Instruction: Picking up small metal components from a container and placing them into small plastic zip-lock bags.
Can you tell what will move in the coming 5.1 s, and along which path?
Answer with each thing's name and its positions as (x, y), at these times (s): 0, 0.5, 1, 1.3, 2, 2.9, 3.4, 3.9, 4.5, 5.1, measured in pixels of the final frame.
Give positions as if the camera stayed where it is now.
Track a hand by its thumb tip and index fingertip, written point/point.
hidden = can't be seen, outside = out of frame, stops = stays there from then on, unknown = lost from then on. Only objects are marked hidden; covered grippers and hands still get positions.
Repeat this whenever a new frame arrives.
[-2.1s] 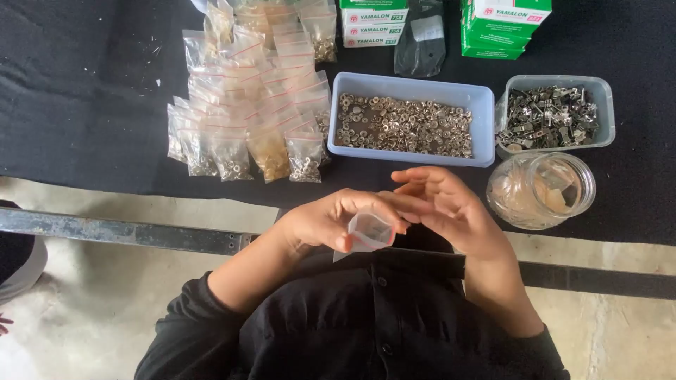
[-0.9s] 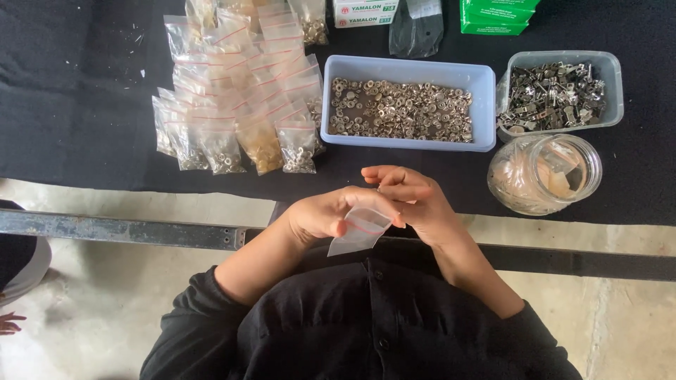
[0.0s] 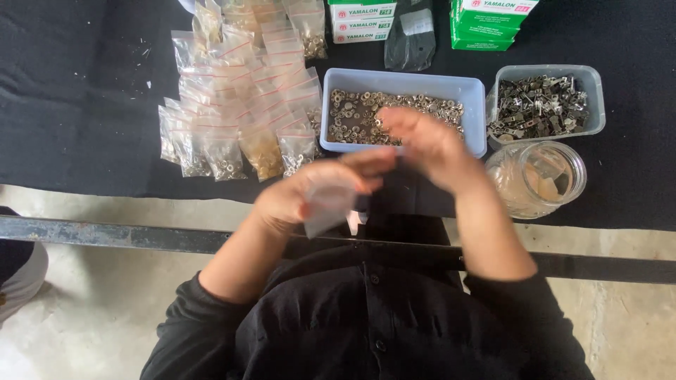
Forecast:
small clear zip-lock bag: (328, 205) (345, 81) (374, 90) (379, 104) stops
handful of small metal rings: hidden hidden (405, 116) (402, 115) (408, 97) (400, 97) stops
left hand: (293, 221)/(367, 190) (351, 104)/(352, 67) (390, 113)/(375, 74) (386, 124)/(380, 86) (382, 124)/(380, 90) (381, 124)/(379, 92) stops
right hand: (412, 146)/(387, 122) (397, 143)/(379, 112) (409, 130)/(398, 122) (404, 113)/(402, 100) (412, 95)/(408, 82) (402, 95)/(398, 82) (405, 98)/(400, 83) (401, 100)/(395, 84) (400, 95)/(395, 87) (397, 100)/(393, 87)

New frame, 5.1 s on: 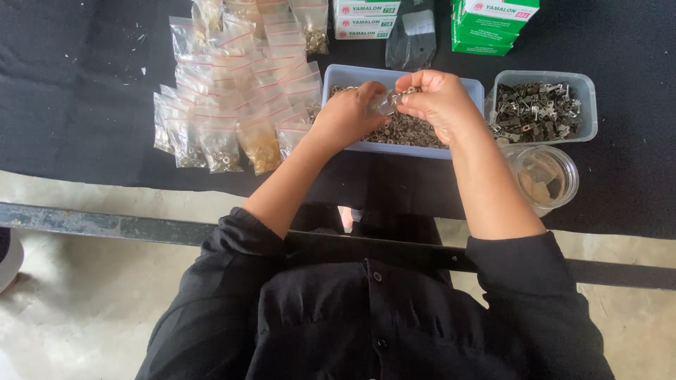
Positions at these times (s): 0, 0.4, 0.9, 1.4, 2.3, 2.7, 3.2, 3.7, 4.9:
small clear zip-lock bag: (382, 103) (383, 104) (384, 104) (384, 105) (383, 105) (383, 106) (384, 105) (381, 107) (371, 89)
left hand: (386, 122)/(379, 93) (386, 122)/(379, 94) (386, 123)/(378, 96) (385, 122)/(379, 96) (386, 122)/(379, 99) (386, 123)/(379, 99) (387, 122)/(379, 98) (383, 122)/(377, 100) (356, 76)/(374, 60)
right hand: (401, 100)/(398, 87) (402, 100)/(398, 90) (399, 107)/(392, 89) (399, 104)/(393, 89) (395, 101)/(391, 93) (414, 62)/(390, 76) (442, 53)/(401, 51) (442, 65)/(391, 38) (411, 128)/(398, 130)

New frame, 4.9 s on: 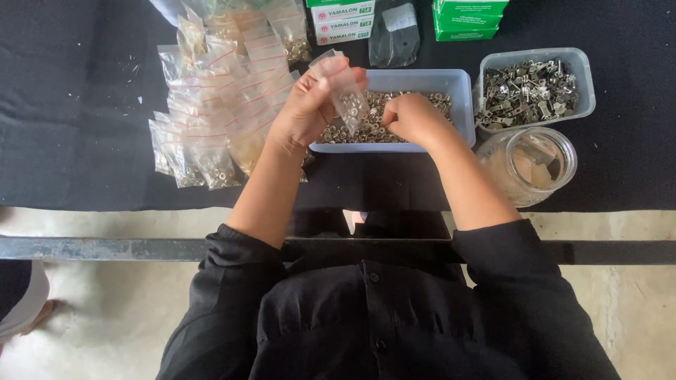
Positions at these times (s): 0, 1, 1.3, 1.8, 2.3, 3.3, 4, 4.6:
small clear zip-lock bag: (344, 93) (372, 107) (373, 110) (373, 110) (373, 111) (369, 111) (378, 113) (382, 150)
pinch of small metal rings: (389, 122) (391, 99) (386, 98) (385, 101) (387, 98) hidden hidden hidden
left hand: (326, 82)/(345, 64) (374, 126)/(371, 95) (377, 128)/(371, 99) (378, 128)/(373, 100) (377, 128)/(372, 100) (374, 124)/(369, 102) (365, 89)/(393, 81) (396, 150)/(396, 89)
right hand: (398, 125)/(385, 128) (398, 98)/(395, 85) (389, 97)/(381, 91) (388, 104)/(379, 100) (393, 101)/(375, 102) (412, 78)/(360, 51) (387, 98)/(387, 69) (410, 131)/(404, 129)

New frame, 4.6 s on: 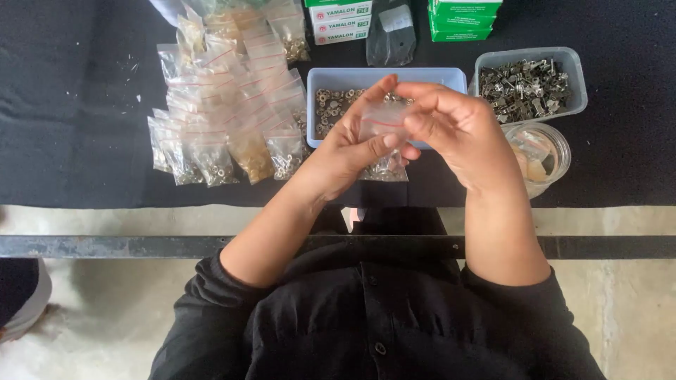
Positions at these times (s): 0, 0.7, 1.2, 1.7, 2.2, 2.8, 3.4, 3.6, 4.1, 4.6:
small clear zip-lock bag: (383, 140) (392, 157) (396, 156) (301, 27) (295, 41) stops
small clear zip-lock bag: hidden hidden hidden hidden hidden hidden (531, 152) (438, 206) (383, 252) (373, 279)
left hand: (398, 139)/(397, 80) (398, 194)/(413, 170) (394, 155)/(401, 149) (301, 18)/(307, 14) (273, 28)/(278, 6) (293, 135)/(295, 114) (364, 222)/(376, 196) (402, 253)/(412, 215) (380, 254)/(368, 251) (384, 277)/(368, 271)
right hand: (411, 120)/(405, 119) (421, 137)/(423, 140) (414, 148)/(417, 146) (453, 156)/(448, 145) (551, 154)/(544, 148) (506, 159)/(520, 163) (550, 156)/(558, 135) (450, 207)/(439, 199) (451, 260)/(447, 238) (385, 292)/(378, 280)

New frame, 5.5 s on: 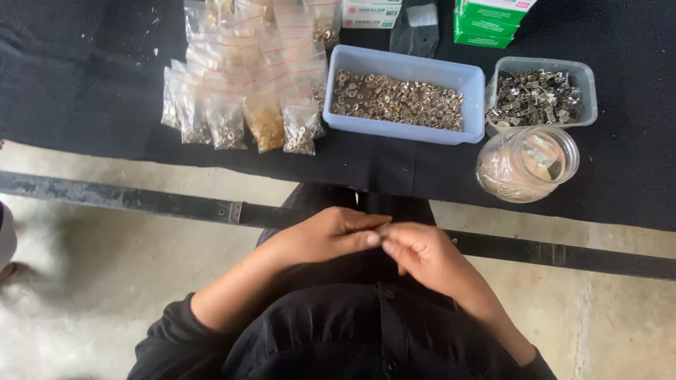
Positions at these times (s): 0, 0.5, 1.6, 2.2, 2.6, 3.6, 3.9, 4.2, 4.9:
small clear zip-lock bag: (382, 230) (373, 240) (344, 210) (340, 211) (339, 212) (348, 116) (369, 79) (367, 89) (373, 68)
handful of small metal rings: hidden hidden hidden hidden hidden (407, 105) (417, 98) (417, 84) (389, 101)
left hand: (380, 237)/(391, 225) (374, 262)/(404, 238) (350, 210)/(368, 190) (348, 211)/(366, 191) (347, 210)/(365, 192) (354, 114)/(357, 76) (380, 84)/(377, 55) (381, 87)/(378, 65) (384, 70)/(370, 35)
right hand: (385, 240)/(375, 243) (389, 269)/(387, 271) (389, 125)/(377, 103) (436, 103)/(422, 99) (437, 114)/(421, 114) (405, 115)/(399, 107) (415, 90)/(415, 80) (425, 67)/(417, 66) (380, 122)/(385, 106)

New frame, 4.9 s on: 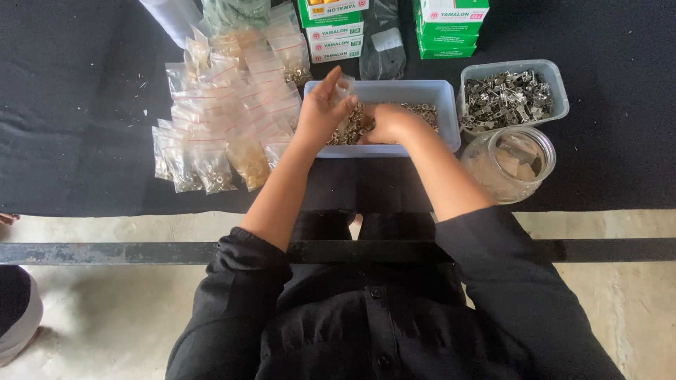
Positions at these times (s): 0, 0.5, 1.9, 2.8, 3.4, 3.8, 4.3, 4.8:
small clear zip-lock bag: (344, 97) (344, 105) (357, 109) stops
handful of small metal rings: (367, 123) (382, 123) (386, 95) (375, 99) stops
left hand: (354, 97)/(337, 68) (361, 110)/(345, 80) (367, 126)/(362, 97) (364, 123)/(362, 100) stops
right hand: (361, 145)/(364, 128) (382, 133)/(376, 128) (386, 90)/(379, 76) (373, 97)/(369, 90) (371, 105)/(367, 92) stops

